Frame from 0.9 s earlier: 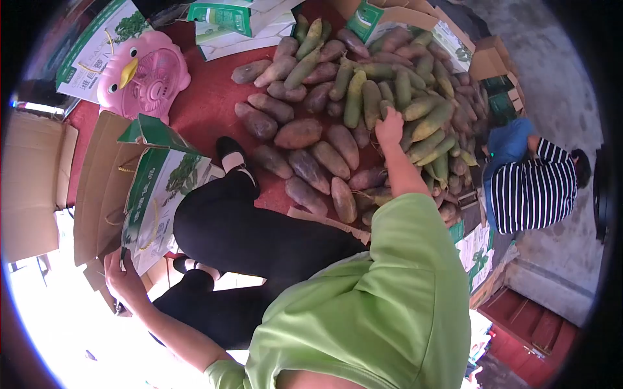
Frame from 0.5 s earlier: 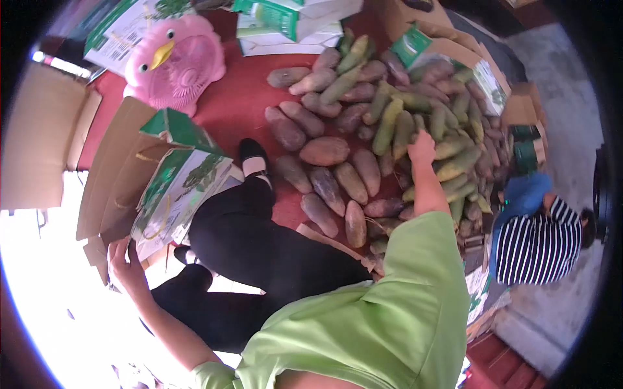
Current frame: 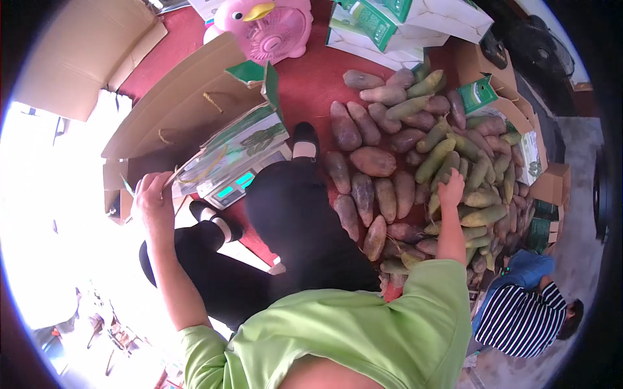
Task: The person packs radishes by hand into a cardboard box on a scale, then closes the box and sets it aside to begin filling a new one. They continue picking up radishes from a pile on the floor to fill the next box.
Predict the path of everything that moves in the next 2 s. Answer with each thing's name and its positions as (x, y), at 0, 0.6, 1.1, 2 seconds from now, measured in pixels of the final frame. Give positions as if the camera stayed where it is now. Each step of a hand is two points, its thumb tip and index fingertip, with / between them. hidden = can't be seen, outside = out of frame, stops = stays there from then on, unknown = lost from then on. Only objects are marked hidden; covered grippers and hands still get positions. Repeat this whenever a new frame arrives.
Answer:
long green radish: (455, 179) (350, 22) hidden hidden
green and white cardboard box: (200, 136) (180, 143) (177, 158) (217, 141)
right hand: (443, 185)/(453, 169) (403, 39)/outside (193, 116)/(198, 94) (445, 215)/(446, 217)

